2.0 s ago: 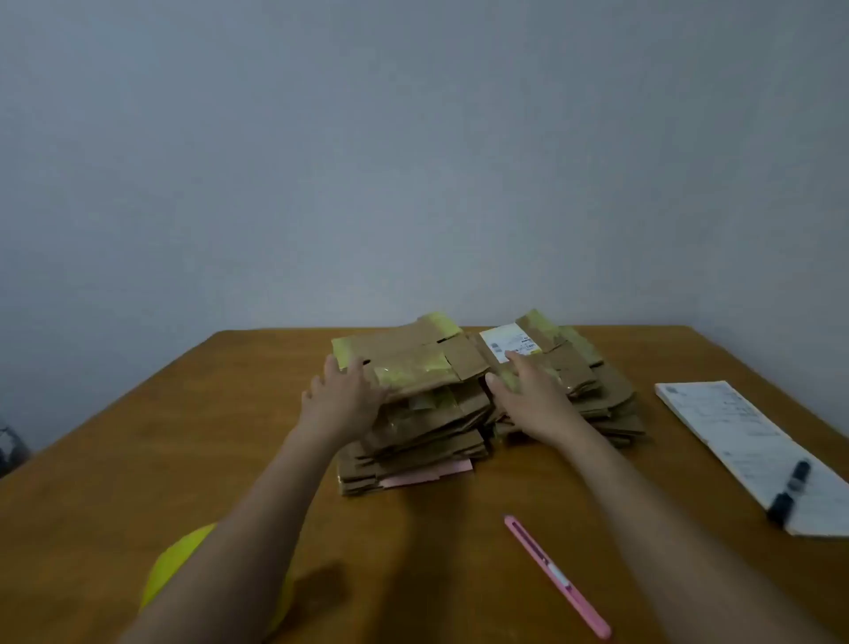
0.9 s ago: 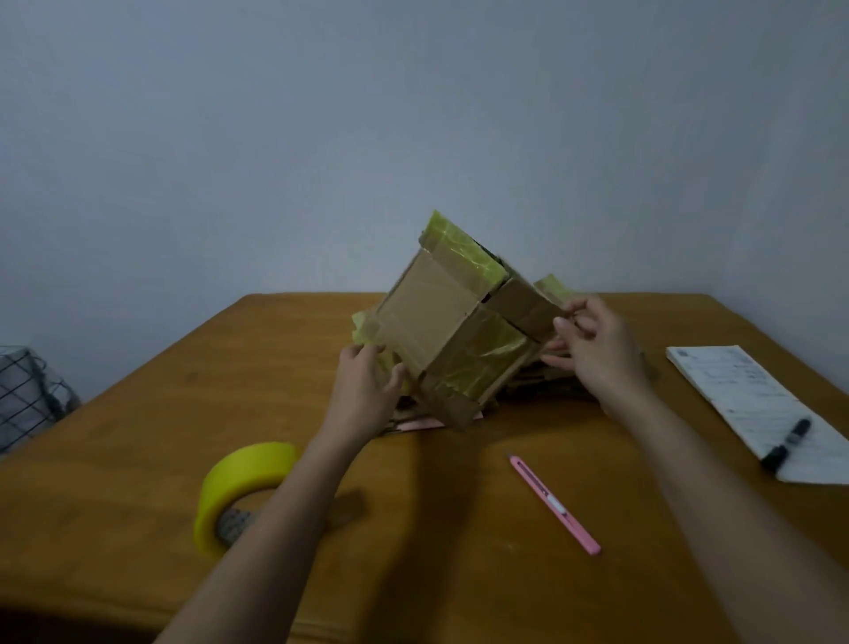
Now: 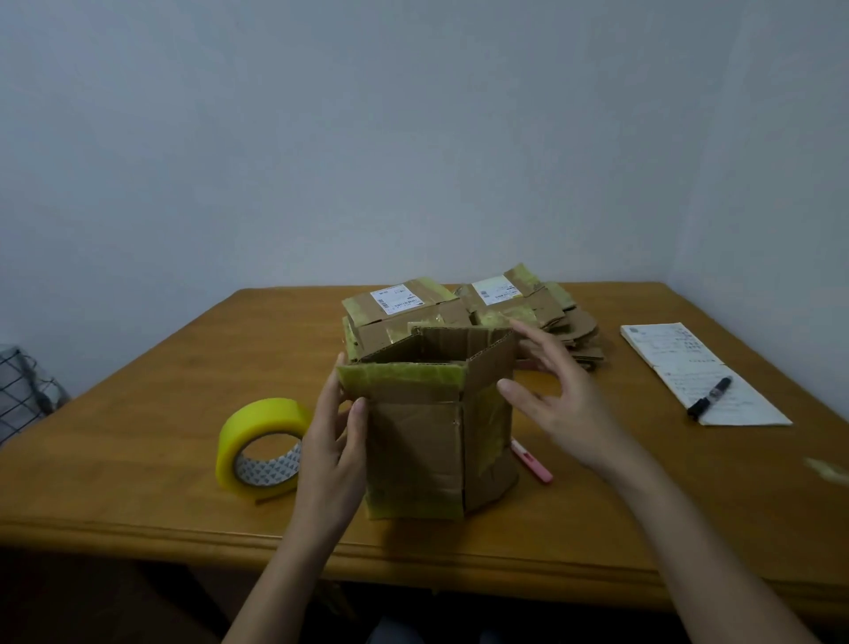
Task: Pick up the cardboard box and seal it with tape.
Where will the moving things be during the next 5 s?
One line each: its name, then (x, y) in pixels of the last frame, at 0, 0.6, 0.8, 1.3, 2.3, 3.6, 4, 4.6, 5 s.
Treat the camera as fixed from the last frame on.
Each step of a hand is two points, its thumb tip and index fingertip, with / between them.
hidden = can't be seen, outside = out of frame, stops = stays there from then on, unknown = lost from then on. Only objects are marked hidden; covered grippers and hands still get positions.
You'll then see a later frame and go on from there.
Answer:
brown cardboard box: (427, 422) (446, 436) (446, 439) (446, 447) (450, 482) (478, 439) stops
yellow tape roll: (267, 449) (267, 449) (267, 449) (267, 449) (267, 449) (267, 449) (272, 446) (251, 446) (236, 449)
left hand: (364, 400)/(352, 352) (395, 404)/(412, 391) (409, 396)/(366, 346) (392, 403)/(402, 368) (399, 451)/(405, 419) (242, 429)/(227, 403) (249, 478)/(221, 435) (225, 476)/(225, 442) (214, 481)/(213, 452)
right hand: (500, 383)/(509, 317) (478, 388)/(456, 375) (472, 384)/(497, 328) (487, 384)/(467, 366) (493, 422)/(474, 406) (378, 416)/(364, 382) (335, 479)/(338, 448) (338, 450)/(326, 434) (311, 451)/(294, 455)

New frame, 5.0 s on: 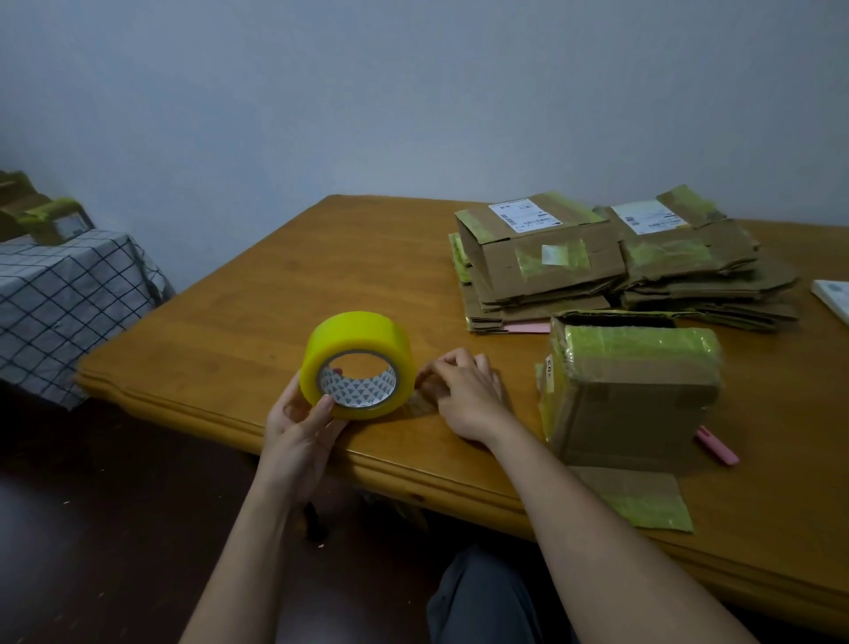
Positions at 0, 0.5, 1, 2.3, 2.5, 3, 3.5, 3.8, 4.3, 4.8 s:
yellow tape roll: (357, 367) (355, 367) (355, 365) (351, 370) (351, 370) (351, 367) (344, 360) (352, 345) (338, 356) (339, 358)
left hand: (332, 395)/(331, 365) (331, 396)/(326, 363) (331, 396)/(326, 361) (326, 401)/(317, 370) (327, 401)/(318, 370) (326, 398)/(316, 366) (324, 393)/(317, 368) (332, 381)/(329, 353) (314, 391)/(310, 358) (311, 392)/(307, 355)
right hand: (428, 379)/(412, 381) (425, 374)/(420, 376) (438, 371)/(441, 378) (426, 386)/(442, 385) (427, 390)/(448, 339) (398, 414)/(408, 405) (414, 392)/(416, 402) (435, 375)/(430, 380) (432, 387)/(430, 371) (422, 375)/(409, 389)

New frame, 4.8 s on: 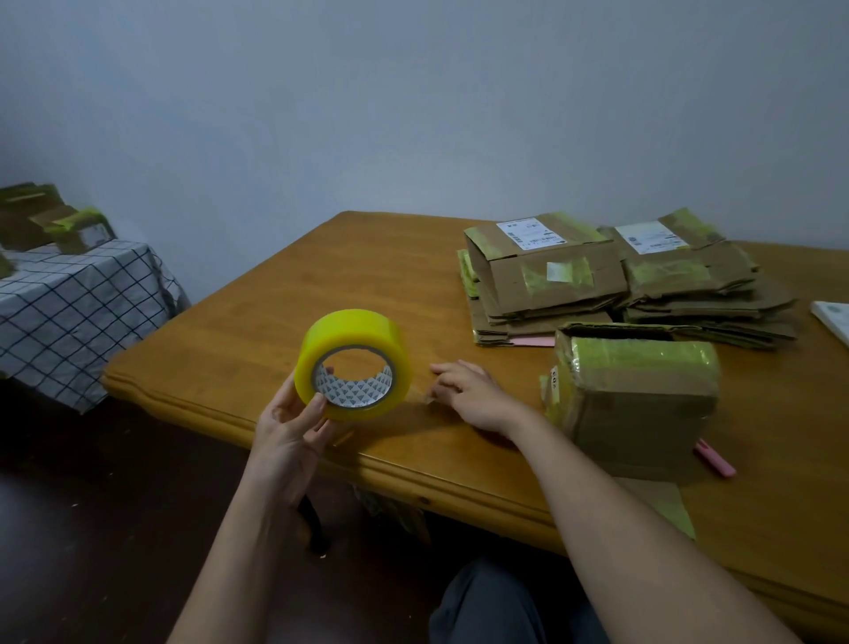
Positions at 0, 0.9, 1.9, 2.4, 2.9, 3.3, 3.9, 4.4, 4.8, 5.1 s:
yellow tape roll: (353, 365) (322, 325) (602, 272) (595, 303) (610, 308) (606, 303) (618, 300) (607, 301) stops
left hand: (327, 396)/(323, 362) (298, 363)/(300, 330) (562, 292)/(543, 233) (561, 304)/(541, 250) (592, 349)/(568, 305) (598, 346)/(570, 292) (584, 334)/(581, 284) (575, 333)/(565, 286) (576, 335)/(568, 288) (577, 332)/(572, 288)
right hand: (430, 384)/(418, 397) (435, 320)/(430, 330) (773, 277)/(789, 309) (711, 326)/(722, 344) (715, 332)/(726, 356) (716, 327)/(721, 352) (710, 346)/(710, 362) (687, 361)/(700, 377) (670, 361)/(673, 379) (676, 382)/(727, 334)

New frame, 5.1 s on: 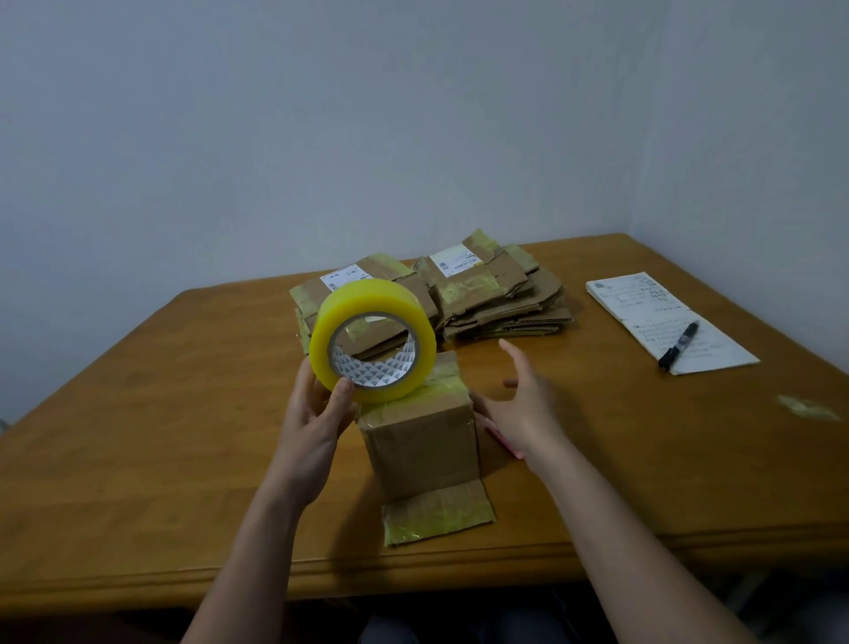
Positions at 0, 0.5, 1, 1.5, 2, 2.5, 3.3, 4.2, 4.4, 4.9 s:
brown cardboard box: (419, 442) (419, 442) (419, 442) (419, 442) (424, 436) (404, 443) (403, 437) (399, 420) (400, 416) (399, 410)
yellow tape roll: (373, 343) (375, 342) (373, 341) (374, 341) (334, 345) (326, 360) (307, 437) (319, 484) (325, 478) (310, 501)
left hand: (350, 379)/(344, 337) (355, 380)/(348, 341) (354, 382)/(343, 341) (353, 382)/(341, 338) (307, 378)/(310, 348) (295, 397)/(290, 361) (260, 451)/(271, 422) (318, 427)/(301, 432) (339, 402)/(326, 412) (332, 412)/(331, 425)
right hand: (468, 390)/(496, 337) (480, 395)/(471, 376) (492, 395)/(489, 385) (480, 407)/(466, 385) (458, 376)/(445, 363) (405, 392)/(404, 358) (359, 428)/(379, 377) (375, 408)/(372, 373) (378, 407)/(372, 372) (372, 385)/(380, 371)

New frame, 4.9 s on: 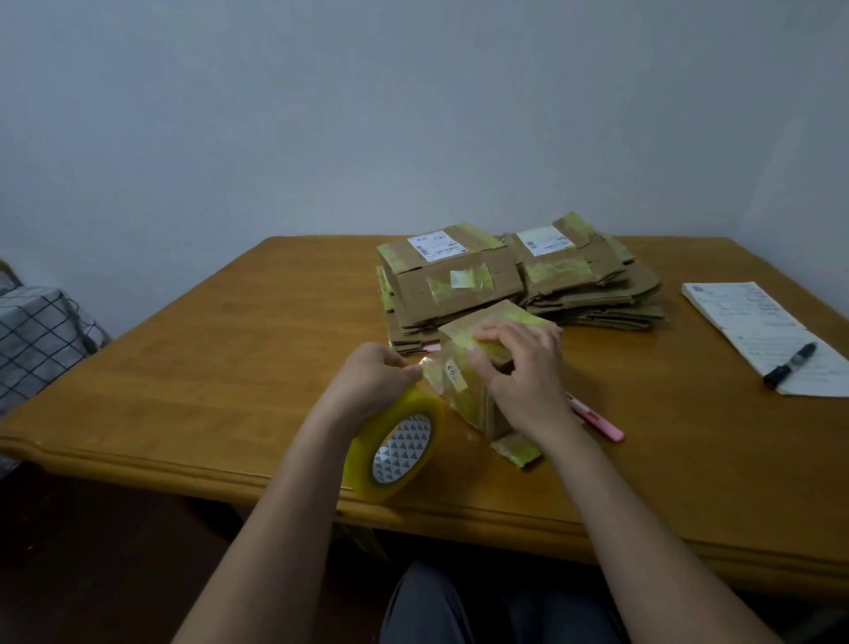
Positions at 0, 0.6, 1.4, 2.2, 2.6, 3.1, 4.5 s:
pink utility knife: (594, 418) (594, 418) (625, 358) (514, 339) (506, 369) (537, 356) (671, 393)
right hand: (473, 343)/(474, 333) (456, 357)/(470, 327) (621, 366)/(624, 355) (486, 333)/(478, 318) (469, 375)/(472, 375) (487, 359)/(499, 363) (655, 373)/(636, 378)

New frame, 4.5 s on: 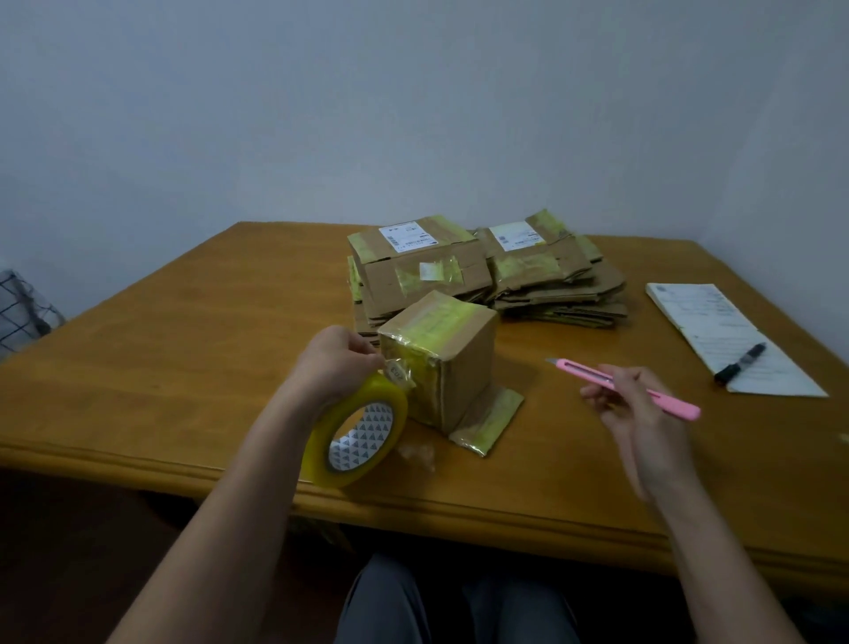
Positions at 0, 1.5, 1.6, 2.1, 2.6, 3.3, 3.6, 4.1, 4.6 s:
brown cardboard box: (440, 364) (440, 364) (440, 364) (440, 364) (440, 364) (433, 362) (436, 361) (415, 369) (416, 369)
yellow tape roll: (356, 429) (268, 405) (253, 385) (211, 386) (228, 382) stops
pink utility knife: (625, 389) (524, 402) stops
left hand: (384, 353)/(385, 366) (230, 441)/(231, 355) (236, 440)/(216, 378) (182, 391)/(171, 327) (207, 366)/(232, 315) (376, 350)/(368, 324) (380, 328)/(401, 364) (370, 325)/(390, 349) (376, 340)/(386, 335)
right hand: (610, 369)/(592, 374) (340, 357)/(342, 380) (323, 358)/(322, 377) (295, 395)/(312, 402) (376, 348)/(369, 341) (406, 380)/(432, 338) (474, 296)/(475, 291) (450, 327)/(452, 315) (452, 328)/(452, 315)

